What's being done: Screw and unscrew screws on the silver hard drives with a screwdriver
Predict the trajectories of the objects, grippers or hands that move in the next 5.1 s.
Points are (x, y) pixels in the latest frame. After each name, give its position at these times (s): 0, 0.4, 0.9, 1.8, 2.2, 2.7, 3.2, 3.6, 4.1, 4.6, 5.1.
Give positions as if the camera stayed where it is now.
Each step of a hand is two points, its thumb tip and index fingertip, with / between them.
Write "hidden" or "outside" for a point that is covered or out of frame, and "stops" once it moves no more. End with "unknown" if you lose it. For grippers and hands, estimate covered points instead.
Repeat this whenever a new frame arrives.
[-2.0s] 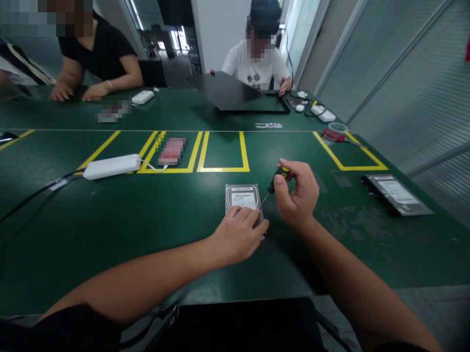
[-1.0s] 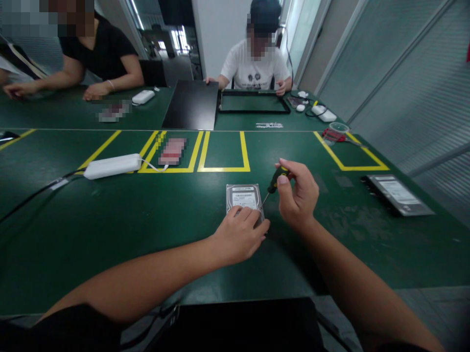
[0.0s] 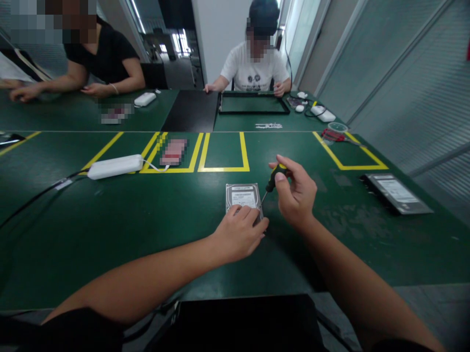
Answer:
left hand: (262, 234)/(265, 221) (262, 235)/(266, 221) (262, 235)/(266, 221) (263, 235)/(266, 222) (263, 235)/(267, 221) (258, 214)/(256, 203) (258, 212)/(264, 198) (257, 212)/(267, 201) stops
right hand: (279, 177)/(278, 157) (281, 178)/(273, 160) (272, 178)/(274, 164) (281, 176)/(277, 163) (280, 176)/(279, 165) (279, 176)/(279, 166) (277, 178)/(278, 167) (282, 177)/(277, 166) (270, 181)/(277, 169) (272, 180)/(276, 167) (278, 178)/(275, 161)

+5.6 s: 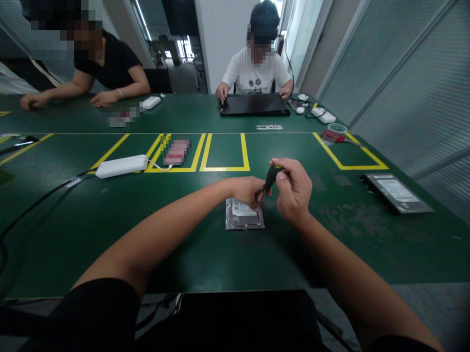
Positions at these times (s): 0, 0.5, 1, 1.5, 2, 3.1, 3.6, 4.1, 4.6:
black and yellow screwdriver: (268, 183) (269, 183) (268, 182) (267, 182) (267, 182) (288, 169) (291, 187) (283, 191) (281, 189)
left hand: (255, 210)/(267, 200) (255, 210)/(265, 202) (255, 210)/(265, 200) (256, 210)/(266, 198) (256, 209)/(264, 200) (228, 200)/(227, 195) (227, 200)/(226, 198) (222, 197)/(222, 200) (221, 194)/(220, 198)
right hand: (281, 175)/(272, 163) (277, 175)/(271, 163) (274, 176)/(271, 163) (274, 178)/(272, 159) (271, 179)/(271, 161) (283, 169)/(282, 163) (288, 192)/(283, 185) (287, 198)/(277, 191) (290, 198)/(275, 192)

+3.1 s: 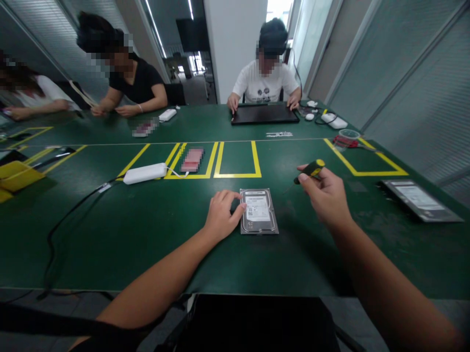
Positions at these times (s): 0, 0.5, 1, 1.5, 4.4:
black and yellow screwdriver: (303, 176) (304, 192) (296, 195) (294, 193) (294, 184)
left hand: (242, 205)/(241, 200) (241, 205)/(240, 203) (236, 202)/(236, 205) stops
right hand: (296, 176)/(295, 170) (301, 198)/(296, 191) (299, 204)/(289, 197) (303, 204)/(287, 198) (377, 184)/(383, 188)

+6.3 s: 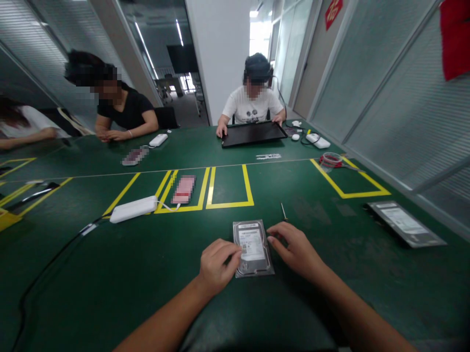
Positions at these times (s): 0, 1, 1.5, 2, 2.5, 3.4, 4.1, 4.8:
black and yellow screwdriver: (286, 219) (279, 227) (278, 225) (274, 224) stops
left hand: (238, 253)/(241, 251) (223, 240)/(223, 242) (228, 249)/(229, 250) (225, 257)/(226, 256) (228, 263)/(229, 263) (237, 280)/(239, 279) (236, 279)/(239, 277) (235, 276)/(236, 274)
right hand: (271, 238)/(267, 236) (281, 232)/(290, 235) (280, 229)/(288, 231) (276, 226)/(283, 227) (275, 226)/(283, 229) (275, 228)/(283, 229) stops

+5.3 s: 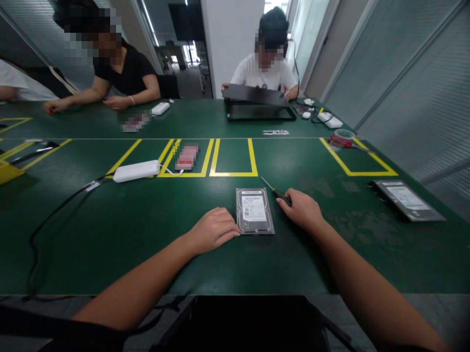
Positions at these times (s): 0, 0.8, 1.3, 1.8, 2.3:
black and yellow screwdriver: (276, 194) (287, 178) (253, 197) (244, 203) (242, 202)
right hand: (280, 199)/(286, 201) (295, 171)/(298, 167) (253, 196)/(252, 190) (240, 206)/(245, 204) (239, 205)/(242, 204)

